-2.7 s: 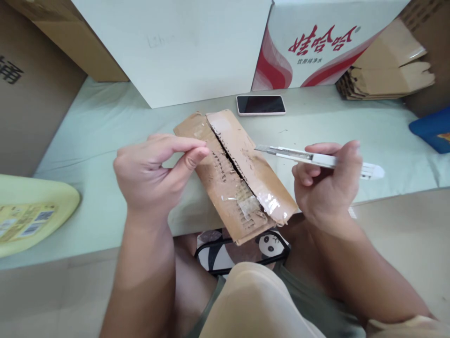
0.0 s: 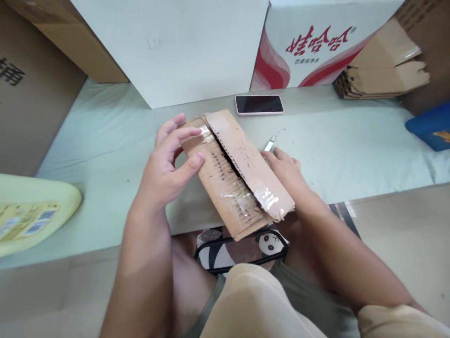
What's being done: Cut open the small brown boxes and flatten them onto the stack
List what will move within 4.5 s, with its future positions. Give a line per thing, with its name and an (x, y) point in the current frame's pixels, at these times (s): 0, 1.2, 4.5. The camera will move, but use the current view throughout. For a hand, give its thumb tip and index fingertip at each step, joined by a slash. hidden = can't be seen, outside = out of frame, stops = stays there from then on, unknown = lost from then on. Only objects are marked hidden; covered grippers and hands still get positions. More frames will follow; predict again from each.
small brown cardboard box: (236, 172) (208, 143) hidden
right hand: (266, 167)/(259, 155) (251, 167)/(254, 139) (280, 134)/(278, 134)

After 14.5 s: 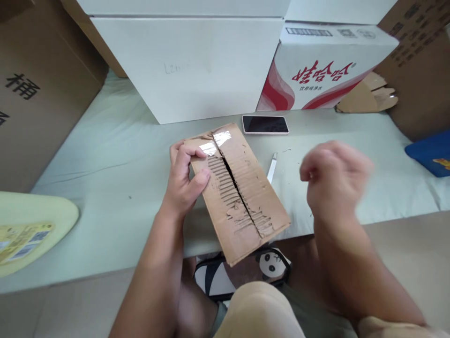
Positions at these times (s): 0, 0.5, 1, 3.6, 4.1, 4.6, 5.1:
white utility knife: (271, 169) (281, 144) (290, 171) hidden (248, 180) stops
small brown cardboard box: (232, 192) (236, 195) (247, 205) (212, 150) (216, 145) (217, 169) (208, 176)
left hand: (206, 171)/(203, 159) (207, 172)/(207, 157) (210, 173)/(207, 147) (137, 145)/(145, 147) (146, 147)/(161, 144) (174, 154)/(170, 153) (139, 138)/(151, 142)
right hand: (292, 157)/(294, 171) (279, 157)/(273, 149) (272, 166)/(262, 163) (247, 180)/(252, 166) (257, 162)/(256, 156) (276, 158)/(270, 155) (278, 154)/(272, 160)

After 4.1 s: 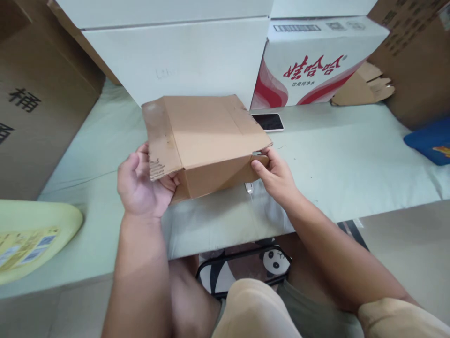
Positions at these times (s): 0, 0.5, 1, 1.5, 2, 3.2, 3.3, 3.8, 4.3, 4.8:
small brown cardboard box: (207, 146) (211, 168) (202, 176) (188, 156) (223, 93) (361, 84) stops
small brown cardboard box: hidden hidden hidden hidden (45, 67) (45, 67) (45, 67) (45, 67) (14, 165) (193, 168)
left hand: (141, 152)/(156, 148) (170, 157)/(166, 156) (134, 143)/(147, 147) (88, 148)/(120, 136) (122, 149)/(135, 143) (150, 147)/(167, 147) (136, 149)/(156, 149) (60, 171)/(96, 171) (0, 201)/(13, 190) (127, 150)/(140, 154)
right hand: (251, 160)/(251, 154) (269, 155)/(264, 153) (271, 151)/(267, 157) (258, 152)/(259, 157) (276, 162)/(277, 169) (341, 116)/(346, 110) (326, 112)/(329, 108) (87, 128)/(73, 126) (135, 167)/(147, 187) (247, 173)/(256, 143)

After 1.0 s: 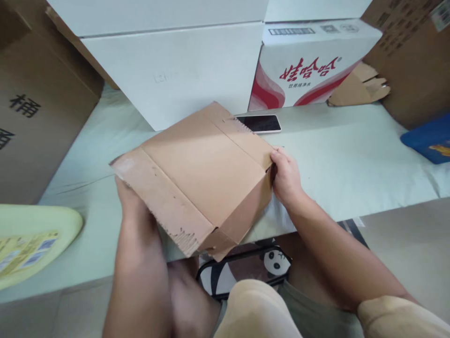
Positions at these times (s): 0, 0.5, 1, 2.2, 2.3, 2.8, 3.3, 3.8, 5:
small brown cardboard box: (200, 178) (186, 159) (219, 97) (357, 85) stops
small brown cardboard box: hidden hidden (45, 76) (45, 76) (45, 76) (45, 76) (16, 171) (190, 171) (206, 143)
left hand: (133, 146)/(145, 150) (88, 153)/(119, 140) (121, 153)/(133, 147) (149, 150)/(165, 150) (135, 153)/(154, 152) (60, 175)/(95, 175) (1, 206)/(14, 195) (126, 154)/(139, 158) (146, 155)/(174, 178)
right hand: (268, 152)/(264, 158) (255, 154)/(257, 159) (272, 164)/(274, 170) (337, 116)/(342, 111) (323, 113)/(325, 109) (87, 132)/(72, 130) (133, 171)/(146, 190) (244, 175)/(253, 145) (256, 207)/(261, 146)

